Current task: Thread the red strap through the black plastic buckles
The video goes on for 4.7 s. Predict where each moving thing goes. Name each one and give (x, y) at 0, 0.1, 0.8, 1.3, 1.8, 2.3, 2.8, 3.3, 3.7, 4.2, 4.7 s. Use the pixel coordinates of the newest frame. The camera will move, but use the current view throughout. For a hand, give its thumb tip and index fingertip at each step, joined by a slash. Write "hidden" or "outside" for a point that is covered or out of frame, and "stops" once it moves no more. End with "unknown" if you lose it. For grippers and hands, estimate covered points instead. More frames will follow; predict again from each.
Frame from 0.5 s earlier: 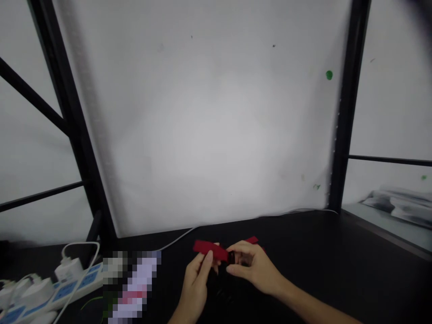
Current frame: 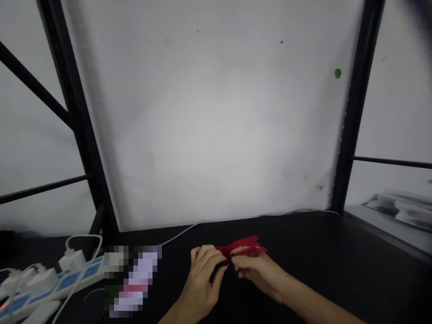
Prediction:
red strap: (238, 253) (234, 249) (238, 275) (228, 223) (228, 242) (233, 242) (233, 242) (233, 242) (230, 249) (225, 260) (226, 263)
left hand: (219, 264)/(227, 262) (218, 260)/(223, 259) (225, 263)/(230, 256) (217, 275)/(232, 270) (224, 288)/(229, 263) (228, 304)/(235, 274) (225, 318)/(234, 288) (217, 258)/(217, 254) (221, 256)/(224, 236) (223, 270)/(224, 253) (226, 268)/(233, 257)
right hand: (236, 259)/(235, 254) (244, 244)/(243, 244) (236, 264)/(231, 259) (228, 219)/(228, 224) (234, 256)/(229, 247) (250, 286)/(237, 268) (252, 297)/(237, 286) (250, 251)/(248, 245) (241, 246)/(239, 248) (235, 256)/(238, 250) (250, 270)/(249, 258)

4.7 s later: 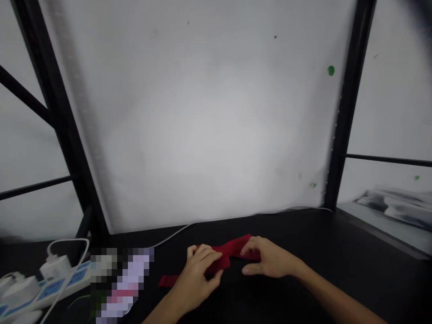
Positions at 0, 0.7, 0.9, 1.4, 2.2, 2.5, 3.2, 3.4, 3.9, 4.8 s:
red strap: (217, 265) (219, 263) (220, 262) (214, 260) (213, 280) (226, 272) (217, 272) (218, 272) (212, 266) (229, 265)
black plastic buckle: hidden (232, 257) (230, 258) (222, 255) (220, 274) hidden hidden hidden (216, 263) (246, 260)
left hand: (218, 269)/(226, 258) (220, 269)/(225, 261) (221, 269)/(226, 259) (221, 269)/(222, 256) (221, 281)/(226, 273) (220, 281)/(223, 269) (222, 289)/(224, 270) (225, 289)/(225, 270) (216, 267)/(220, 258) (209, 273)/(207, 273)
right hand: (243, 271)/(241, 258) (232, 252)/(230, 256) (231, 252)/(229, 256) (224, 254)/(224, 253) (227, 274)/(228, 279) (239, 272)/(241, 271) (222, 277)/(220, 273) (224, 276)/(222, 277) (219, 265)/(215, 252) (257, 249)/(260, 253)

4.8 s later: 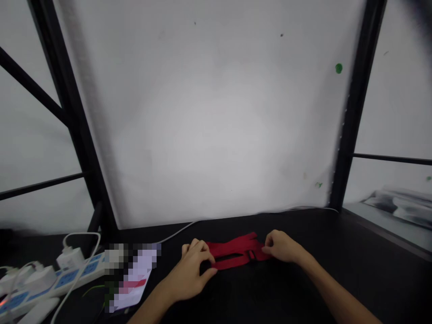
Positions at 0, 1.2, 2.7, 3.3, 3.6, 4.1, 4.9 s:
red strap: (235, 261) (232, 252) (219, 249) (226, 256) (228, 259) (225, 262) (221, 256)
black plastic buckle: (251, 257) hidden hidden hidden (232, 258) (228, 262) (224, 254)
left hand: (216, 268)/(214, 268) (220, 250)/(222, 248) (214, 240)/(220, 245) (225, 254)/(227, 252) (226, 258)/(228, 253) (225, 258)/(222, 256) (226, 265)/(227, 252)
right hand: (262, 247)/(265, 250) (236, 252)/(235, 254) (224, 263)/(221, 248) (235, 265)/(231, 256) (235, 251)/(233, 253) (230, 256)/(229, 257) (226, 249)/(228, 250)

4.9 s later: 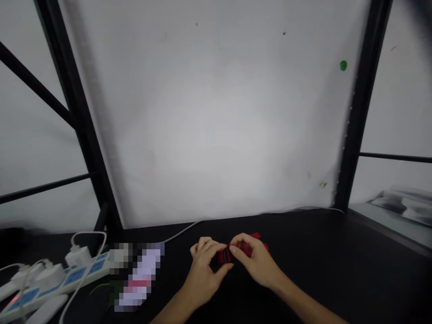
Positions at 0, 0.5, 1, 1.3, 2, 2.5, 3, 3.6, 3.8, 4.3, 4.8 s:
red strap: (224, 257) (228, 250) (235, 275) (233, 275) (223, 249) (227, 249) (216, 231) (220, 235) stops
red strap: hidden hidden hidden hidden hidden hidden (230, 250) (229, 249) (230, 249) (227, 262) (226, 256)
black plastic buckle: (227, 255) (218, 252) (225, 259) (226, 259) (227, 248) (220, 250) (215, 231) stops
black plastic buckle: (223, 256) (214, 253) (215, 252) (216, 252) (217, 250) (212, 240) (208, 232) stops
left hand: (229, 266)/(230, 253) (226, 261)/(225, 249) (231, 273)/(235, 267) (229, 266)/(234, 258) (228, 264)/(224, 246) (224, 261)/(227, 243) (207, 240)/(212, 229) (217, 256)/(214, 249) (215, 259)/(213, 251) (229, 275)/(232, 260) (221, 265)/(229, 254)
right hand: (230, 250)/(231, 251) (238, 244)/(243, 247) (234, 261)/(236, 262) (232, 257)/(234, 263) (231, 250)/(230, 251) (232, 252)/(239, 260) (222, 230)/(224, 230) (239, 243)/(239, 236) (249, 253)/(247, 243) (229, 277)/(231, 261) (249, 304)/(245, 278)

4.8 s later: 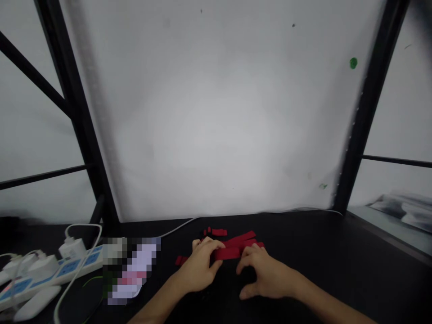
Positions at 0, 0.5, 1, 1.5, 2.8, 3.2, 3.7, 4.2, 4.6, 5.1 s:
red strap: (223, 254) (222, 250) (224, 256) (219, 265) (222, 260) (233, 251) (247, 260) (248, 259) (250, 256) (251, 256)
black plastic buckle: hidden (238, 245) (227, 253) (226, 264) (229, 258) (226, 254) (258, 254) hidden hidden hidden
left hand: (217, 263)/(225, 252) (215, 264)/(219, 255) (220, 271)/(225, 255) (226, 277)/(230, 262) (230, 270)/(234, 260) (224, 264)/(228, 249) (207, 264)/(198, 265) (207, 263)/(206, 262) (209, 267)/(208, 265) (209, 269)/(207, 269)
right hand: (243, 303)/(241, 277) (238, 240)/(234, 242) (229, 247)/(227, 247) (231, 256)/(232, 254) (225, 265)/(227, 247) (239, 245)/(248, 255) (269, 243)/(272, 241) (227, 272)/(223, 263) (232, 262)/(227, 262) (232, 259)/(230, 261)

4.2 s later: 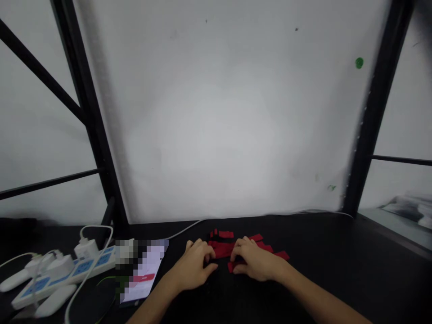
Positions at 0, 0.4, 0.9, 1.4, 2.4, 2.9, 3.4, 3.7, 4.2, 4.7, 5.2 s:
red strap: (257, 261) (258, 258) (259, 258) (259, 258) (236, 250) (227, 248) (232, 253) (224, 253) (231, 259) (233, 262) (233, 262)
left hand: (215, 264)/(214, 263) (218, 268)/(216, 267) (217, 270)/(215, 270) (220, 266)/(213, 267) (229, 245)/(229, 261) (227, 244)/(228, 252) (226, 242)/(223, 256) (221, 239)/(223, 250) (228, 251)/(231, 249) (233, 260)/(233, 260) (234, 261)/(233, 259)
right hand: (236, 273)/(231, 265) (240, 264)/(235, 263) (240, 261)/(238, 263) (241, 262)/(239, 264) (235, 247)/(236, 255) (232, 244)/(231, 252) (227, 263)/(221, 248) (230, 269)/(224, 255) (242, 269)/(231, 259) (239, 258)/(234, 255) (237, 260)/(232, 257)

